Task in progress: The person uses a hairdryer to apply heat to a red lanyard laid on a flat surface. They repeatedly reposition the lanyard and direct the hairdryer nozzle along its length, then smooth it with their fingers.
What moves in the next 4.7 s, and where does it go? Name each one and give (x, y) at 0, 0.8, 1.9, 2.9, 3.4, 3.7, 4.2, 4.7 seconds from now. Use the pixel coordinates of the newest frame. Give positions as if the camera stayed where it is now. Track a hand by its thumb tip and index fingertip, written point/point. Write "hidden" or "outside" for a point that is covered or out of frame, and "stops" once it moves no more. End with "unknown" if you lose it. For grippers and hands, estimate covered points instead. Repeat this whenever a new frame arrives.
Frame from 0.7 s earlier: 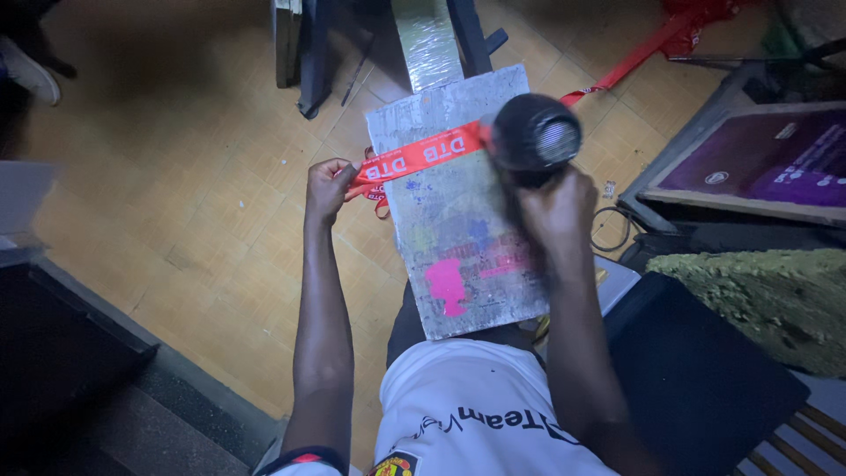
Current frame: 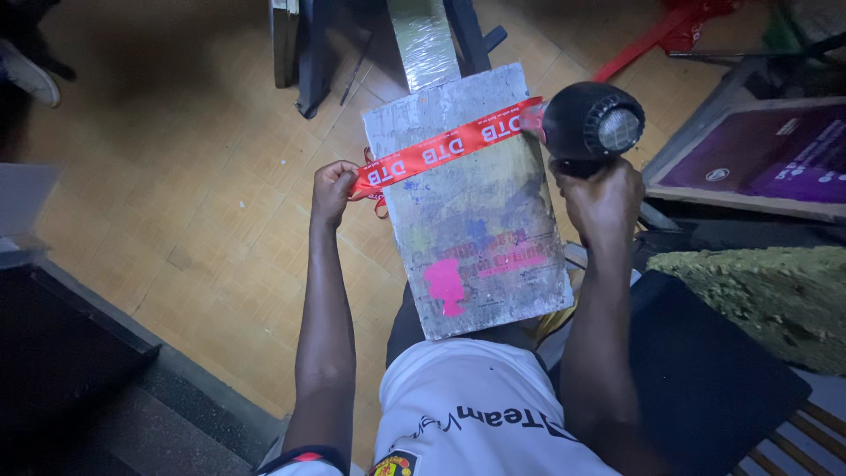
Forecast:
black hairdryer: (587, 127) (484, 149) (469, 162) (469, 170) (535, 181) (522, 201) (473, 221) (467, 234)
red printed lanyard: (447, 147) (429, 157) (423, 159) (429, 155) (441, 150) (448, 143) (454, 146) (449, 152)
left hand: (357, 174)/(362, 173) (352, 189)/(362, 177) (352, 190)/(363, 177) (355, 181)/(363, 177) (364, 174)/(369, 174) (372, 173)/(372, 176) (380, 182)/(378, 184) (372, 189)/(374, 188)
right hand: (562, 176)/(576, 176) (490, 186)/(502, 185) (486, 206)/(495, 206) (480, 219)/(488, 203) (503, 205)/(530, 185) (490, 228)/(499, 232) (453, 252)/(461, 261) (488, 287)/(495, 289)

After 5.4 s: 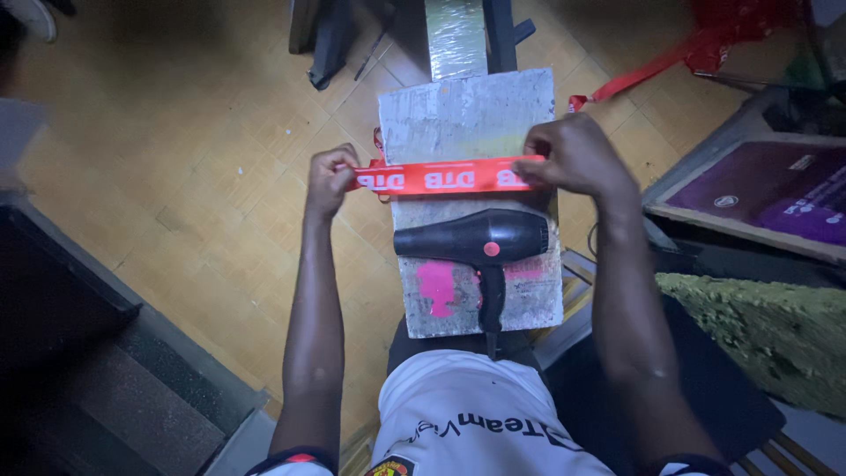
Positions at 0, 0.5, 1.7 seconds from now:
red printed lanyard: (451, 177) (464, 179) (472, 149)
left hand: (357, 172)/(360, 174) (425, 174)/(428, 157) (376, 154)/(382, 153)
right hand: (518, 168)/(533, 162) (506, 175)/(514, 165) (567, 124)/(565, 114)

